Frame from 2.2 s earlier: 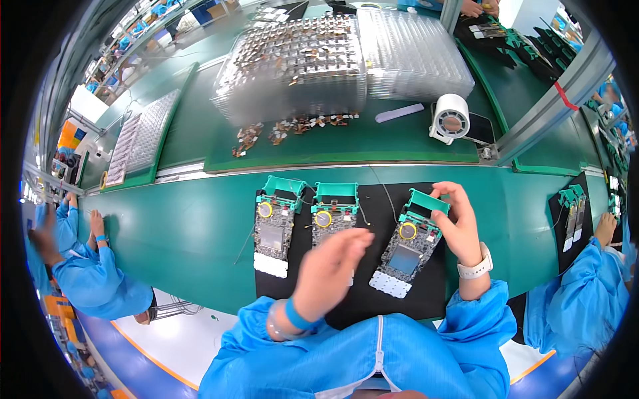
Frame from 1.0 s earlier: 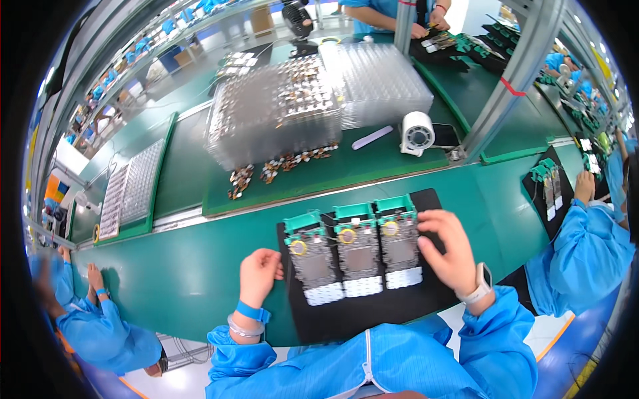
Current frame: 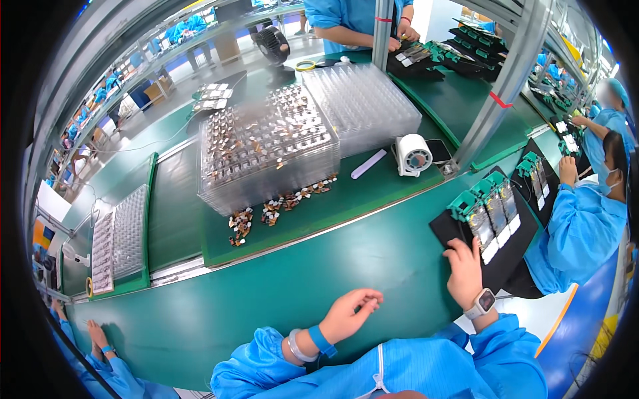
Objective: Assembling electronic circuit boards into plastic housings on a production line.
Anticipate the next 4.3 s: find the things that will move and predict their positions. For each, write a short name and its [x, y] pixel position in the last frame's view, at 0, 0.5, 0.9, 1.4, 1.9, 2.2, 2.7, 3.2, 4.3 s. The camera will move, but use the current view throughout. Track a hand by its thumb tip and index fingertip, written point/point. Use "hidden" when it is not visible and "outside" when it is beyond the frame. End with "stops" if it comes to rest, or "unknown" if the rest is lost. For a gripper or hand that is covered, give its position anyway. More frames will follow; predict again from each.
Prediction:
black foam mat: [487, 229] [488, 209] stops
small white fan: [413, 155] [417, 157] [413, 159] [412, 160] [414, 156] [390, 136] stops
left hand: [375, 304]/[381, 295] [397, 325]/[397, 322] [403, 311]/[399, 311] [404, 311]/[402, 309] [394, 295]/[395, 297] [412, 307]/[407, 307] [411, 307]/[408, 304] [417, 308]/[411, 310] [415, 309]/[412, 309]
right hand: [454, 266]/[448, 256] [404, 172]/[440, 150] [399, 179]/[428, 155] [403, 179]/[428, 159] [405, 180]/[436, 153] [341, 176]/[355, 130] [212, 160]/[206, 150] [278, 88]/[280, 76] [275, 169]/[270, 123]

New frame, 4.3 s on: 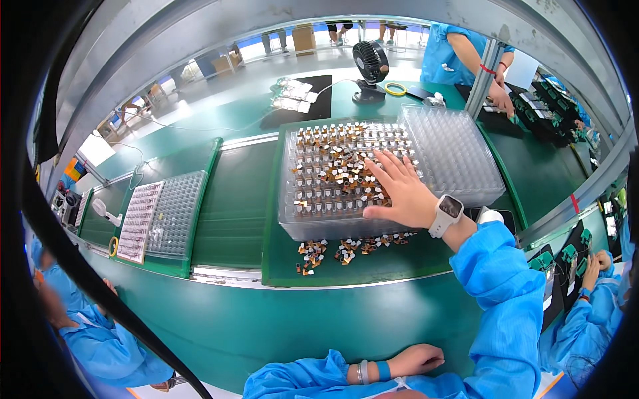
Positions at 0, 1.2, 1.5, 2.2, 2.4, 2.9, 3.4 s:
handful of small flex-cable components: [354, 173] [347, 179] [347, 179] [348, 176] [346, 176] [341, 174] [346, 176]
right hand: [366, 213]/[369, 160] [335, 166]/[327, 158] [324, 162]/[318, 149] [351, 202]/[350, 148] unknown

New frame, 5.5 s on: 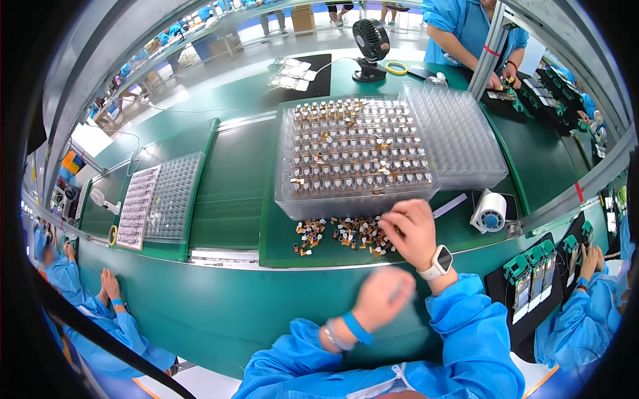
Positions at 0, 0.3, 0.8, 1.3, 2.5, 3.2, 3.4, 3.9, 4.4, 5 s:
clear plastic component tray: [353, 147] [353, 147] [352, 143] [351, 143] [351, 144] [352, 144] [353, 143] [352, 141] [348, 138] [348, 159]
left hand: [409, 286]/[409, 281] [328, 234]/[314, 209] [316, 226]/[305, 203] [320, 229]/[304, 198] stops
right hand: [384, 223]/[388, 217] [351, 199]/[360, 196] [351, 189]/[357, 187] [361, 197]/[368, 188] [409, 197]/[415, 189] [414, 189]/[420, 185] [417, 184]/[422, 181] [415, 185]/[420, 172] [414, 162]/[402, 141] [433, 196]/[422, 171]

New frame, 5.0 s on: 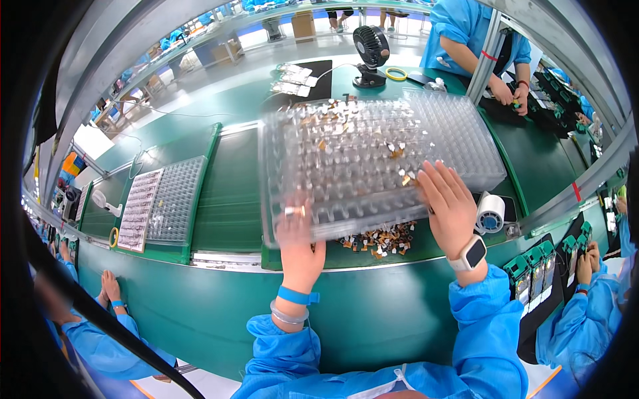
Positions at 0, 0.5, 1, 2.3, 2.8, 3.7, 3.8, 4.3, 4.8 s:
clear plastic component tray: [349, 163] [346, 281] [329, 324] [382, 306] [371, 237] [365, 169] [363, 168] [374, 168] [378, 161]
left hand: [318, 234]/[307, 201] [284, 244]/[271, 212] [278, 299]/[252, 273] [316, 308]/[303, 291] [315, 275]/[297, 254] [316, 251]/[309, 238] [318, 251]/[312, 239] [327, 255]/[319, 246] [377, 287]/[364, 276]
right hand: [432, 197]/[421, 173] [440, 285]/[434, 273] [412, 309]/[404, 298] [419, 261]/[417, 240] [412, 250]/[420, 222] [432, 211]/[431, 196] [433, 211]/[431, 197] [444, 213]/[461, 189] [416, 244]/[428, 211]

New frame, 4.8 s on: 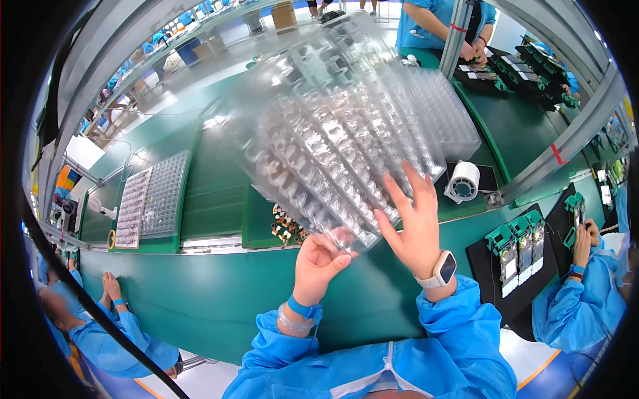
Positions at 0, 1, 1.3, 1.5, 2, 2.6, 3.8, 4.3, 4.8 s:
clear plastic component tray: [334, 135] [422, 101] stops
left hand: [346, 258]/[332, 248] [414, 293]/[417, 283] [413, 292]/[416, 284] [413, 291]/[417, 284] [412, 292]/[416, 287] [413, 288]/[417, 285] [413, 280]/[410, 289] [411, 283]/[409, 288] [411, 285]/[409, 289]
right hand: [380, 214]/[387, 179] [430, 129]/[431, 119] [427, 133]/[427, 119] [427, 128]/[428, 113] [390, 105]/[397, 93] [400, 146]/[398, 141] [379, 215]/[382, 210] [380, 215]/[380, 210] [374, 216]/[382, 218]

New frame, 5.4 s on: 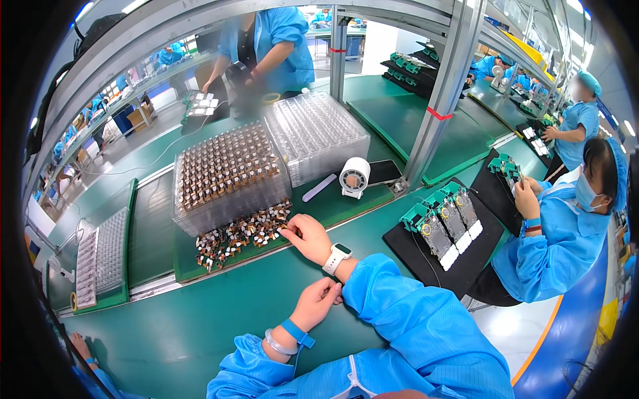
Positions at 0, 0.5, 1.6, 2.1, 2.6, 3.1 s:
right hand: [283, 232]/[294, 233] [284, 233]/[288, 232] [289, 229]/[289, 228] [288, 229]/[289, 229] [289, 229]/[289, 228] [325, 202]/[324, 199]

